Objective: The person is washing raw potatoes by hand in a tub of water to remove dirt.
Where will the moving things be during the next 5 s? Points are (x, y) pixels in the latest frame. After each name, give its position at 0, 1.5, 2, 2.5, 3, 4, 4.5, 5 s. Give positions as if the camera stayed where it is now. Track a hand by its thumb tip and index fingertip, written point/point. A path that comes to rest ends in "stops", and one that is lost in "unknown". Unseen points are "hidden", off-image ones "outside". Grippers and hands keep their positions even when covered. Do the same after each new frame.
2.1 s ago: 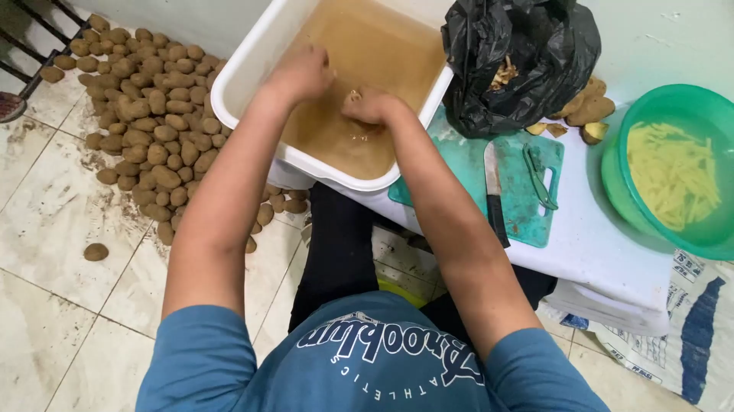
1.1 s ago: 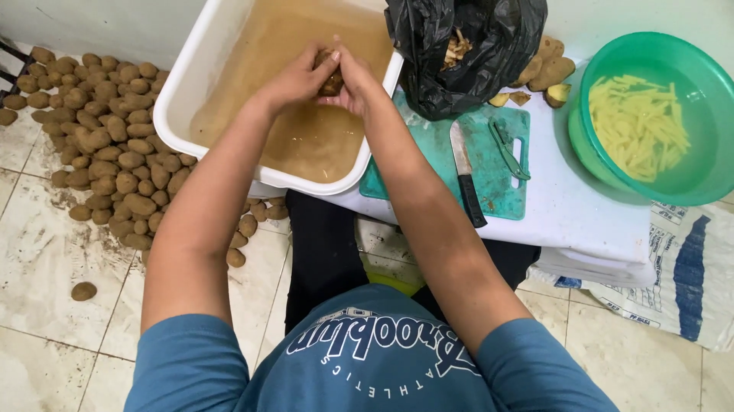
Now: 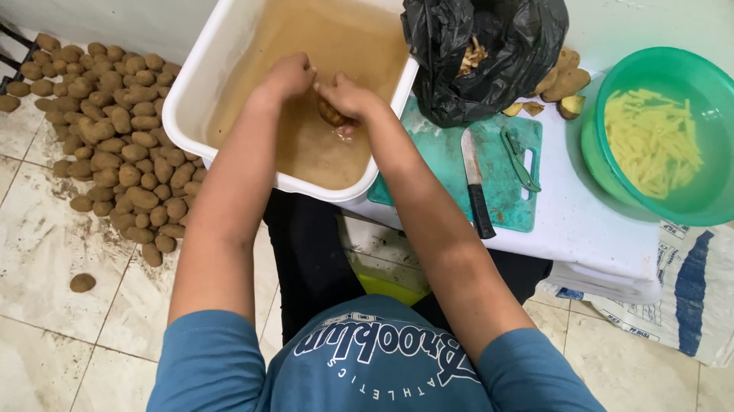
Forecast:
brown potato: (331, 111) (323, 124) (335, 135) (319, 126) (319, 128) (344, 176) (332, 151) (329, 114)
left hand: (314, 70)/(307, 74) (319, 74)/(310, 82) (320, 77)/(310, 82) (321, 81)/(311, 85) (320, 94)/(317, 98) (322, 97)/(314, 98) (321, 85)/(312, 90) (312, 52)/(303, 76)
right hand: (315, 81)/(331, 89) (330, 152)/(318, 123) (309, 123)/(321, 132) (312, 138)/(311, 132) (328, 152)/(315, 117) (329, 190)/(319, 173) (312, 155)/(314, 128) (308, 72)/(316, 82)

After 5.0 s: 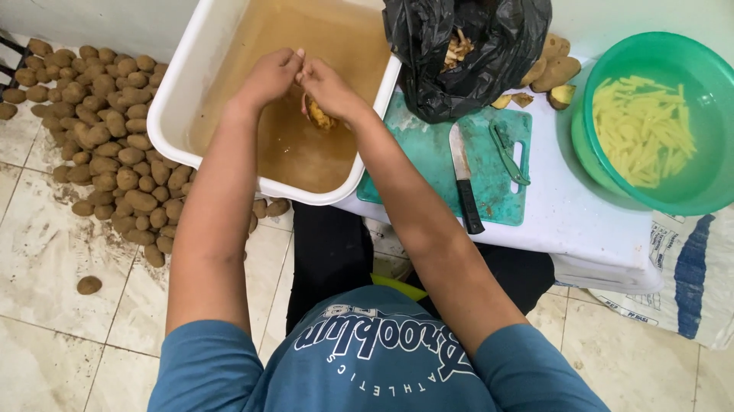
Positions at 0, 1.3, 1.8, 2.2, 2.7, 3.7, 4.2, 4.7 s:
brown potato: (321, 113) (302, 71) (302, 73) (306, 100) (311, 111) (311, 84) (309, 76) (309, 96)
left hand: (302, 51)/(294, 75) (303, 90)/(318, 60) (305, 92)/(314, 60) (309, 126)/(310, 92) (304, 128)/(319, 105) (307, 65)/(297, 60) (307, 51)/(302, 60) (305, 50)/(302, 66)
right hand: (298, 72)/(307, 82) (301, 66)/(299, 52) (305, 68)/(297, 51) (309, 93)/(298, 92) (324, 71)/(322, 70) (297, 99)/(305, 66) (293, 83)/(297, 66) (303, 78)/(296, 65)

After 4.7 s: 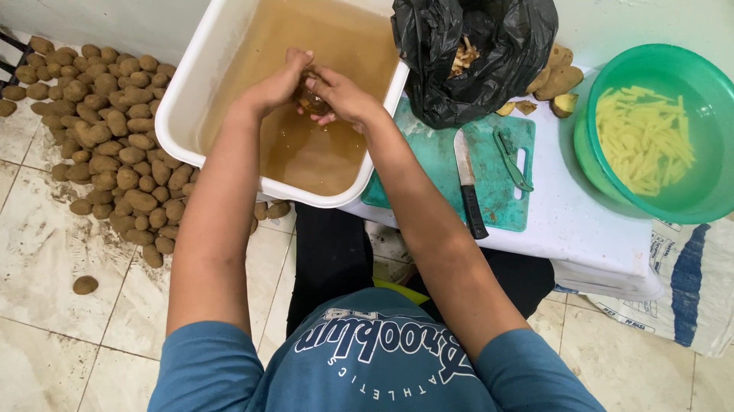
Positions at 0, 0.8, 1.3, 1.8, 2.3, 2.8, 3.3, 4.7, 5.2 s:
brown potato: (313, 98) hidden hidden hidden (321, 77) (321, 97) (320, 100) (316, 93) (321, 107)
left hand: (311, 52)/(307, 69) (312, 65)/(315, 87) (312, 83)/(302, 91) (313, 69)/(321, 93) (330, 84)/(329, 71) (316, 105)/(331, 107) (324, 89)/(323, 95) (317, 62)/(310, 72) (317, 93)/(315, 101)
right hand: (308, 80)/(301, 68) (316, 158)/(314, 141) (334, 154)/(325, 141) (314, 155)/(317, 120) (311, 104)/(321, 70) (307, 116)/(326, 91) (305, 122)/(324, 94) (317, 69)/(314, 77) (320, 130)/(313, 104)

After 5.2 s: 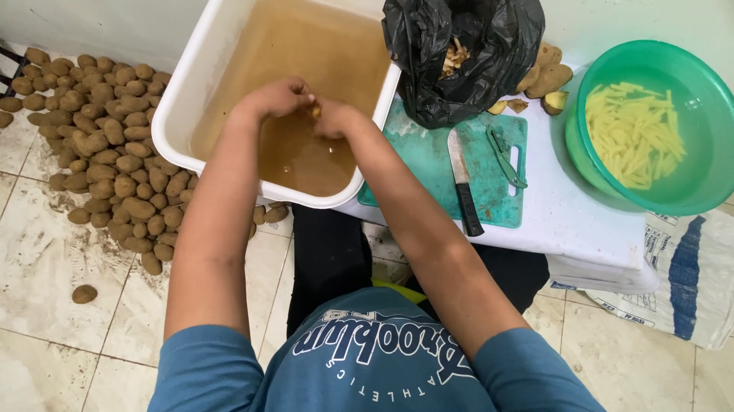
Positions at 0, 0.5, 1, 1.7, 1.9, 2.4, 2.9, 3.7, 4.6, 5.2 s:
brown potato: (315, 111) (325, 146) (320, 90) (303, 109) (309, 115) (310, 110) (311, 113) (310, 116) (309, 95) (308, 117)
left hand: (311, 97)/(309, 105) (315, 96)/(314, 113) (331, 94)/(331, 69) (304, 133)/(304, 102) (307, 139)/(307, 110) (309, 132)/(308, 115) (314, 134)/(308, 114) (308, 138)/(311, 113) (322, 89)/(314, 91) (323, 81)/(305, 98)
right hand: (315, 134)/(308, 108) (308, 123)/(316, 127) (329, 50)/(322, 68) (329, 122)/(333, 118) (316, 102)/(324, 102) (319, 87)/(317, 86) (325, 108)/(332, 102) (316, 104)/(313, 99) (308, 116)/(315, 106) (317, 76)/(321, 92)

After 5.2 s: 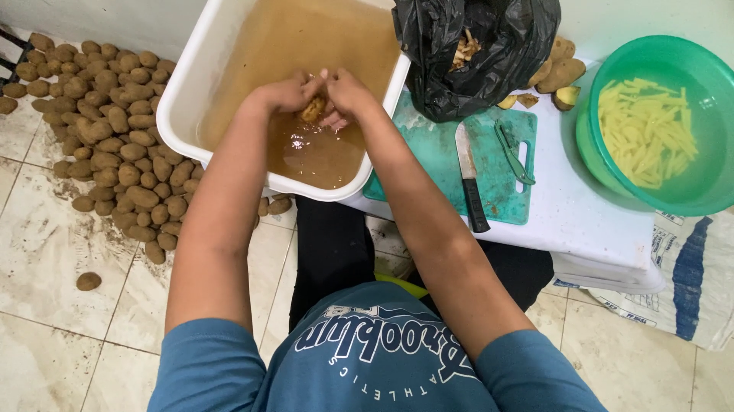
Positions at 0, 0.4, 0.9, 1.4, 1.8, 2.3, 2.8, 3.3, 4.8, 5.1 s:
brown potato: (312, 110) (305, 111) (308, 99) stops
left hand: (329, 72)/(309, 90) (316, 84)/(319, 101) (305, 45)/(309, 81) (308, 44)/(309, 82) (312, 43)/(310, 78) stops
right hand: (322, 68)/(326, 84) (334, 88)/(331, 96) (303, 78)/(319, 82) (309, 79)/(316, 81) (319, 79)/(319, 76) (317, 77)/(321, 77) (311, 76)/(325, 78) (314, 77)/(325, 77) (310, 79)/(324, 79) (311, 82)/(321, 80)

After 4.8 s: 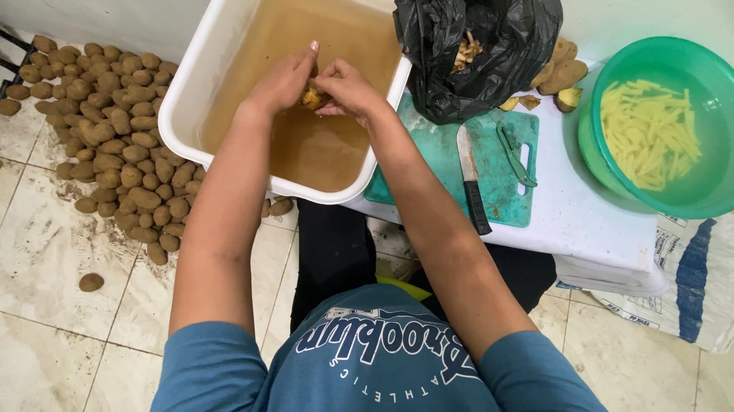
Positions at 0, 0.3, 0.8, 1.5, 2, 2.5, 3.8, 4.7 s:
brown potato: (312, 96) (310, 96) (306, 92) (301, 91) (301, 91) (304, 110) (307, 106) (306, 102)
left hand: (317, 44)/(307, 87) (314, 41)/(308, 87) (302, 32)/(310, 77) (291, 26)/(304, 71) (294, 29)/(301, 73) (317, 79)/(311, 90) (309, 74)/(303, 92) (308, 69)/(311, 83)
right hand: (310, 80)/(324, 80) (311, 83)/(321, 81) (312, 81)/(317, 80) (312, 80)/(313, 77) (311, 84)/(312, 80) (332, 128)/(328, 118) (332, 103)/(333, 106) (313, 68)/(324, 47)

